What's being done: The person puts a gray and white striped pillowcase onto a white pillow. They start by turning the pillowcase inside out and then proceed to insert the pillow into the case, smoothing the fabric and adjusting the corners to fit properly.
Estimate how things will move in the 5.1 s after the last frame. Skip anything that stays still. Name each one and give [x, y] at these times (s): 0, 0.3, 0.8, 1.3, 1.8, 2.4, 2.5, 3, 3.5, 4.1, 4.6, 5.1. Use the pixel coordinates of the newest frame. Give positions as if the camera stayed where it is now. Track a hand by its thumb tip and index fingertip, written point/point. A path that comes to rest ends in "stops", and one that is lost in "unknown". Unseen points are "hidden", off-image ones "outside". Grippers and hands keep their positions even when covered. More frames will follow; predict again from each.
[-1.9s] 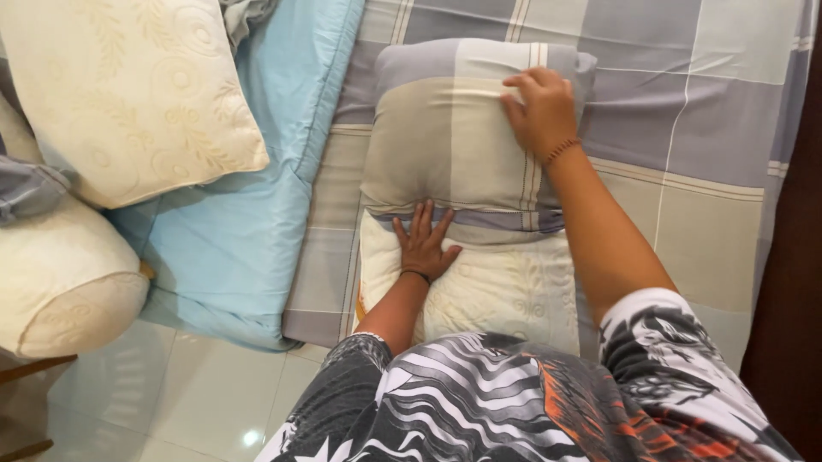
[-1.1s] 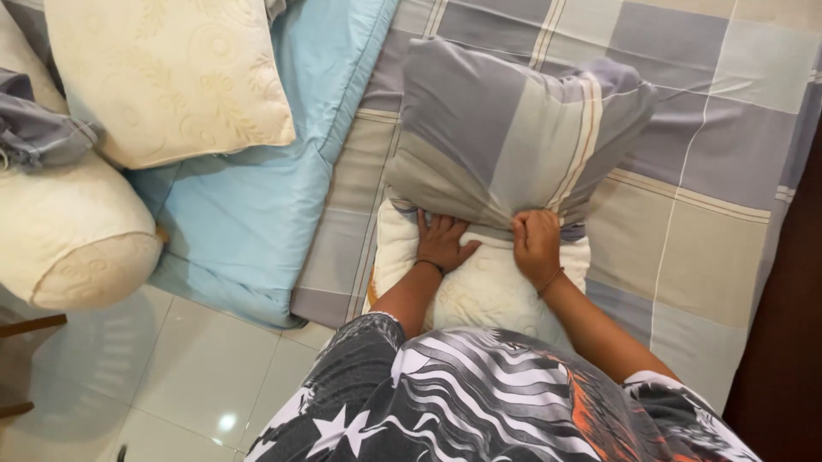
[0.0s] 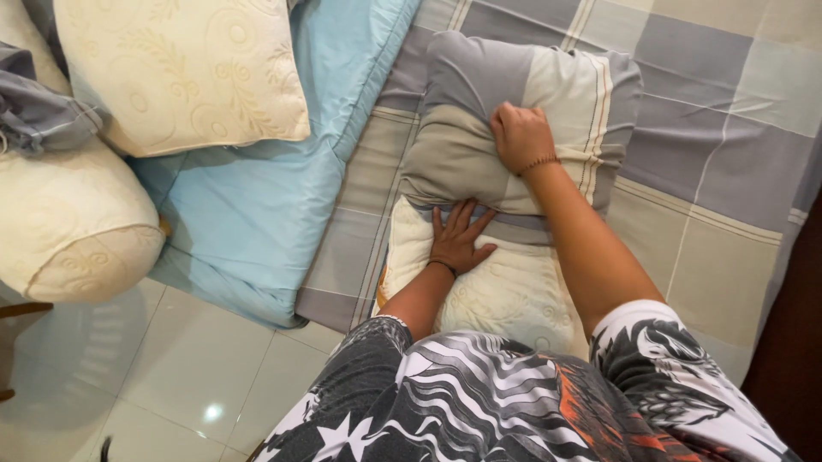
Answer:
gray striped pillowcase: [527, 122] [528, 140] [526, 128] [520, 123] [520, 128] [506, 126] [504, 128] [520, 131] [526, 134] [524, 134] [506, 146] [483, 140]
white pillow: [495, 289] [493, 286] [494, 293] [488, 289] [487, 291] [498, 282] [499, 282] [503, 281] [496, 284] [496, 265] [489, 267] [473, 258]
left hand: [495, 249]/[491, 210] [494, 245]/[490, 212] [497, 246]/[494, 207] [498, 246]/[495, 207] [490, 250]/[478, 209] [485, 246]/[479, 207] [484, 245]/[479, 206] [488, 242]/[481, 206] [490, 241]/[484, 204] [460, 179]/[462, 157] [443, 201]/[439, 200] [420, 214]/[422, 191]
right hand: [493, 119]/[498, 122] [506, 183]/[508, 185] [457, 110]/[460, 105] [445, 137]/[447, 138] [452, 210]/[456, 209] [606, 141]/[609, 130] [603, 143]/[604, 138] [609, 199]/[611, 195] [556, 179]/[558, 178] [558, 209]/[560, 214] [562, 206]/[563, 210] [526, 193]/[530, 176]

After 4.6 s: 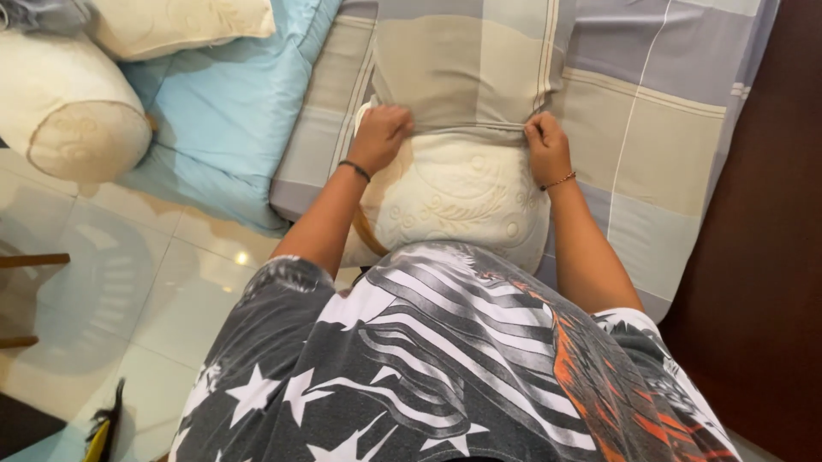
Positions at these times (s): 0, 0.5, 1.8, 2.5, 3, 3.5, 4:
gray striped pillowcase: [469, 62] [444, 53] [448, 30] outside [412, 64] [381, 76] [462, 67]
white pillow: [456, 193] [440, 183] [460, 178] [428, 132] [412, 202] [399, 223] [432, 218]
left hand: [407, 123]/[404, 123] [385, 139]/[386, 113] [394, 161]/[384, 128] [363, 30]/outside [346, 131]/[348, 132] [323, 173]/[320, 169] [356, 151]/[358, 141]
right hand: [528, 126]/[528, 130] [490, 111]/[493, 90] [537, 225]/[525, 221] [397, 212]/[397, 163] [379, 164]/[382, 137] [444, 155]/[443, 158] [434, 174]/[441, 167]

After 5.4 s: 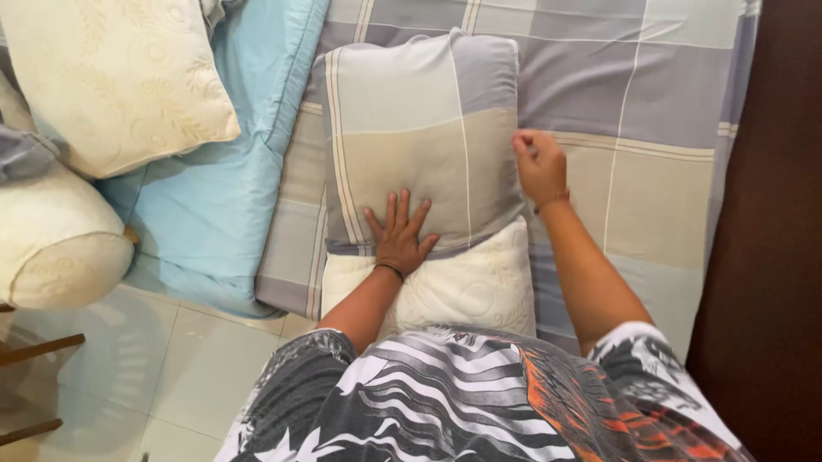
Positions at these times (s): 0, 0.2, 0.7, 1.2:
right hand: [515, 140]/[516, 136] [497, 86]/[502, 67] [505, 77]/[507, 79] [509, 152]/[509, 154]

